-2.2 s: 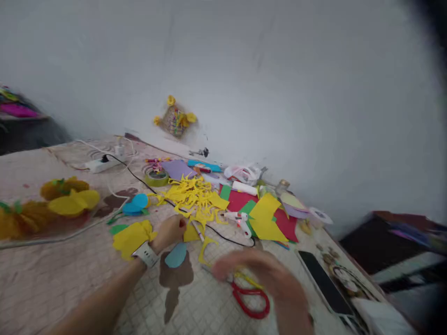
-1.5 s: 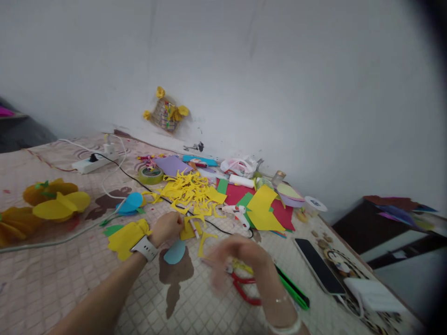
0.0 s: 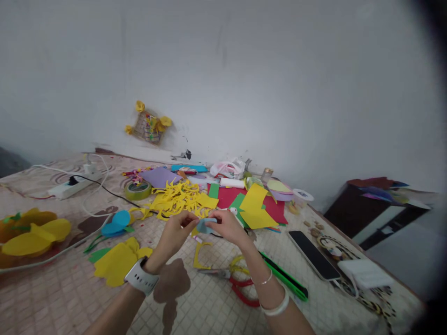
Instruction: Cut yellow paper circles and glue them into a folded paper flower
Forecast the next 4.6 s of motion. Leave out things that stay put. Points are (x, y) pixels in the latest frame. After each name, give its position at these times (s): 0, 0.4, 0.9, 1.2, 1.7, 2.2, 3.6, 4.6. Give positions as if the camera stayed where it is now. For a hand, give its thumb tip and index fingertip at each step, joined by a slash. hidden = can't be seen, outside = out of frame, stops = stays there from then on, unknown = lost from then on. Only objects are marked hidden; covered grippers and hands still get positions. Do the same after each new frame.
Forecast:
light blue paper petal template: (205, 224) (209, 205) (211, 196) (209, 200) (211, 203) (213, 206) stops
folded yellow paper piece: (201, 221) (205, 212) (208, 199) (207, 199) (211, 201) stops
left hand: (200, 219)/(199, 217) (197, 200)/(197, 203) (206, 194)/(206, 195) (203, 192)/(207, 191) (204, 197)/(205, 196) (202, 201)/(203, 197) (202, 201)/(202, 193) (200, 198)/(202, 197)
right hand: (206, 225)/(208, 227) (212, 202)/(211, 203) (217, 185)/(218, 191) (213, 190)/(215, 190) (215, 191)/(219, 193) (217, 190)/(218, 195) stops

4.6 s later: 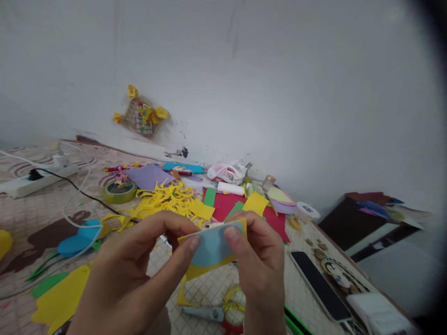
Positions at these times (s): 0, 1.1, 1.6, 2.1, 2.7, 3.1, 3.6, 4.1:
light blue paper petal template: (213, 246) (207, 245) (209, 229) (203, 236) (206, 233) (180, 210) (162, 205) (158, 204)
folded yellow paper piece: (212, 248) (209, 249) (210, 221) (203, 228) (204, 226) (177, 204) (158, 197) (155, 198)
scissors with red and yellow handles: (223, 315) (223, 315) (223, 315) (223, 315) (223, 315) (223, 315) (222, 325) (233, 321)
left hand: (193, 239)/(196, 238) (206, 229)/(198, 245) (212, 236)/(211, 237) (213, 242)/(208, 241) (221, 242)/(219, 230) (197, 212)/(192, 207) (183, 208)/(178, 199) (180, 207)/(174, 199)
right hand: (224, 227)/(225, 234) (210, 229)/(213, 235) (214, 223)/(220, 222) (213, 228)/(218, 229) (216, 221)/(221, 225) outside/(233, 311) outside/(239, 315) (253, 333)/(246, 301)

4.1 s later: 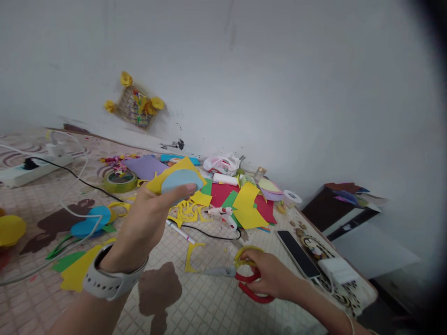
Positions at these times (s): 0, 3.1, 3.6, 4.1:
light blue paper petal template: (182, 181) (158, 191) stops
folded yellow paper piece: (179, 177) (155, 183) stops
scissors with red and yellow handles: (235, 273) hidden (190, 209) (189, 208)
left hand: (199, 184)/(193, 178) (178, 184)/(167, 197) (177, 185)/(168, 200) (178, 185)/(169, 202)

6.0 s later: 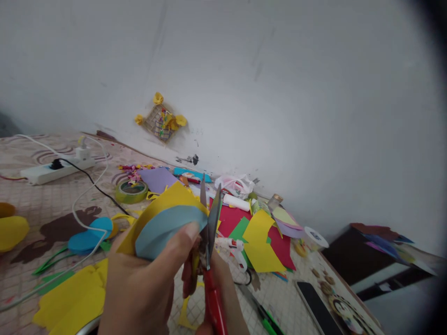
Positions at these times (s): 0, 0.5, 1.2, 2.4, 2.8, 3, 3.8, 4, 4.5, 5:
light blue paper petal template: (170, 229) (172, 217) (186, 218) (186, 218) (185, 219) (185, 218) (184, 217) (184, 217) (183, 217) (206, 238)
folded yellow paper piece: (168, 219) (169, 206) (185, 209) (186, 209) (185, 210) (185, 210) (184, 208) (184, 209) (182, 208) (207, 229)
scissors with red and yellow handles: (207, 263) (209, 255) (222, 258) (224, 256) (225, 257) (225, 257) (226, 257) (226, 257) (225, 257) (241, 262)
left hand: (198, 223)/(186, 243) (197, 214)/(181, 225) (207, 218)/(201, 217) (208, 225)/(203, 238) (210, 227)/(208, 241) (207, 226)/(204, 237) (205, 222)/(201, 222) stops
right hand: (171, 287)/(177, 251) (186, 258)/(178, 266) (212, 303)/(204, 261) (236, 330)/(210, 251) (239, 317)/(210, 252) (234, 323)/(210, 255) (224, 268)/(209, 262) (224, 262)/(208, 261) (221, 289)/(211, 272) (242, 320)/(231, 260)

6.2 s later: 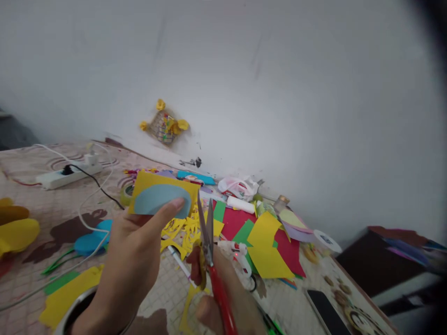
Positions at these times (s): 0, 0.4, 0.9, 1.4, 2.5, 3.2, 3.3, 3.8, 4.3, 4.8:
light blue paper petal template: (162, 200) (141, 195) (157, 203) (180, 218) stops
folded yellow paper piece: (163, 194) (143, 188) (159, 196) (182, 208) (180, 207) stops
scissors with red and yellow handles: (210, 262) (197, 268) (198, 263) (208, 258) (217, 262) stops
left hand: (189, 201)/(181, 212) (172, 193)/(159, 203) (184, 200)/(173, 209) (200, 216)/(194, 229) (207, 218)/(198, 242) (203, 218)/(201, 233) (203, 218)/(201, 235) (204, 219)/(200, 242) (202, 220)/(199, 230) (198, 219)/(193, 231)
right hand: (202, 310)/(189, 263) (181, 276)/(174, 278) (188, 313)/(179, 272) (194, 305)/(187, 253) (190, 280)/(186, 263) (192, 268)/(184, 268) (190, 268)/(184, 271) (195, 282)/(186, 272) (201, 277)/(191, 275) (210, 317)/(199, 269)

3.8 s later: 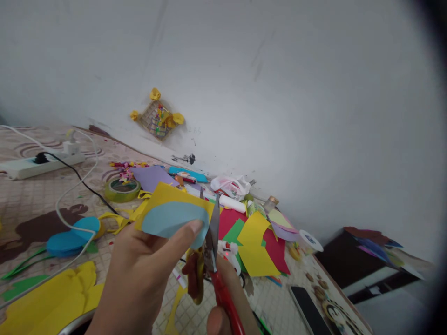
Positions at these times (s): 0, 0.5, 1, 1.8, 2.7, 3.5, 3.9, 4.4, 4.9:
light blue paper petal template: (175, 221) (174, 221) (174, 220) (175, 215) (178, 214) (176, 214) (181, 218) (182, 220) (211, 246)
folded yellow paper piece: (177, 207) (176, 207) (175, 206) (181, 197) (184, 196) (182, 195) (190, 201) (192, 202) (219, 236)
scissors with red and yellow handles: (213, 266) (213, 266) (213, 266) (212, 264) (213, 262) (213, 260) (218, 260) (216, 262) (275, 238)
left hand: (204, 221)/(198, 246) (202, 223)/(197, 233) (197, 221)/(191, 234) (201, 221)/(192, 244) (202, 221)/(196, 239) (199, 216)/(199, 226) (199, 236)/(200, 234) (201, 237)/(203, 233) (214, 258)/(214, 269)
right hand: (190, 289)/(179, 276) (197, 283)/(184, 279) (207, 328)/(193, 272) (208, 326)/(194, 266) (204, 323)/(195, 265) (199, 327)/(196, 255) (220, 322)/(198, 269) (216, 324)/(197, 268) (245, 260)/(246, 251)

